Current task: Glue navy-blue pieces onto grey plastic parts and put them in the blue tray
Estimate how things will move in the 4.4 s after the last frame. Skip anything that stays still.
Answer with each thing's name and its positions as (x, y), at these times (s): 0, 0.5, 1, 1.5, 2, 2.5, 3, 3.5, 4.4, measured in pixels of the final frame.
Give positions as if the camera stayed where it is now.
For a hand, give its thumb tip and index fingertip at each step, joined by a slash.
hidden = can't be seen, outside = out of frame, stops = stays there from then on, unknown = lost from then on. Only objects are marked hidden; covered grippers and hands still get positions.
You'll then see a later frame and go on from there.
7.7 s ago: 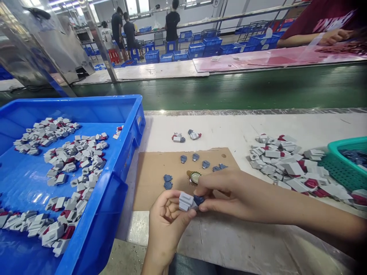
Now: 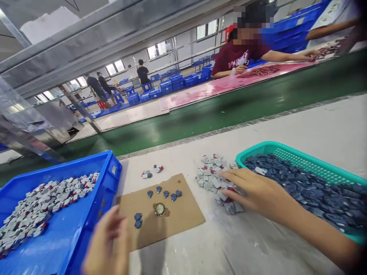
grey plastic parts: hidden hidden (176, 211) (138, 232) (127, 233) (129, 229) (122, 226) (125, 235) (135, 235)
navy-blue plastic piece: hidden hidden hidden hidden (157, 210) (155, 211) (155, 211) (136, 223) (136, 230)
left hand: (144, 220)/(139, 204) (223, 192)/(238, 187) (169, 192)/(183, 197) (137, 226)/(142, 221) (122, 229)/(130, 223) (132, 228)/(129, 224) (122, 233)/(119, 230) (128, 235)/(124, 227) (142, 237)/(136, 227)
right hand: (232, 188)/(225, 176) (298, 183)/(293, 181) unknown

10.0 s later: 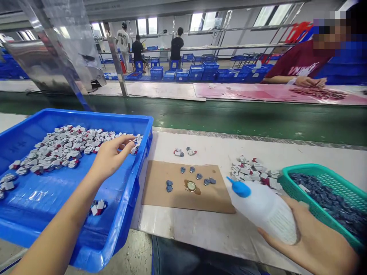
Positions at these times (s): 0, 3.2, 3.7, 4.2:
white glue bottle with blue nozzle: (263, 209) (220, 127) (222, 130) (222, 130)
right hand: (261, 224)/(268, 198) (216, 132)/(224, 126) (266, 145)/(268, 140) (358, 228)/(345, 215)

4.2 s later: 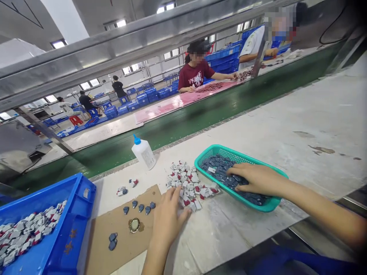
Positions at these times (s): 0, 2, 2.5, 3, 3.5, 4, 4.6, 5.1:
grey plastic parts: hidden (148, 254) (137, 247) (138, 250) (140, 253) (139, 251) (125, 241) (121, 248)
navy-blue plastic piece: hidden (144, 218) (147, 223) (144, 239) (146, 242) (146, 241) (131, 235) (124, 238)
left hand: (186, 210)/(182, 189) (92, 274)/(102, 274) (103, 254)/(106, 245) (105, 257)/(105, 246) (104, 259)/(103, 251) (109, 255)/(107, 247) (103, 255)/(110, 245) (97, 253)/(103, 246)
right hand: (236, 183)/(228, 178) (132, 222)/(135, 223) (108, 237)/(107, 231) (105, 250)/(101, 244) (104, 251)/(104, 255) (103, 256)/(103, 258) (102, 245)/(100, 235) (94, 272)/(98, 243)

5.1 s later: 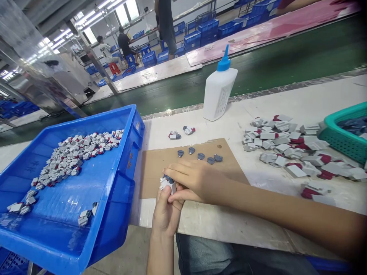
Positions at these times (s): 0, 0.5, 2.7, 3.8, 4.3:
grey plastic parts: (166, 185) (159, 186) (63, 188) (63, 188) hidden
navy-blue plastic piece: (170, 179) (164, 181) (68, 183) (68, 183) hidden
right hand: (169, 198)/(166, 175) (163, 205)/(168, 179) unknown

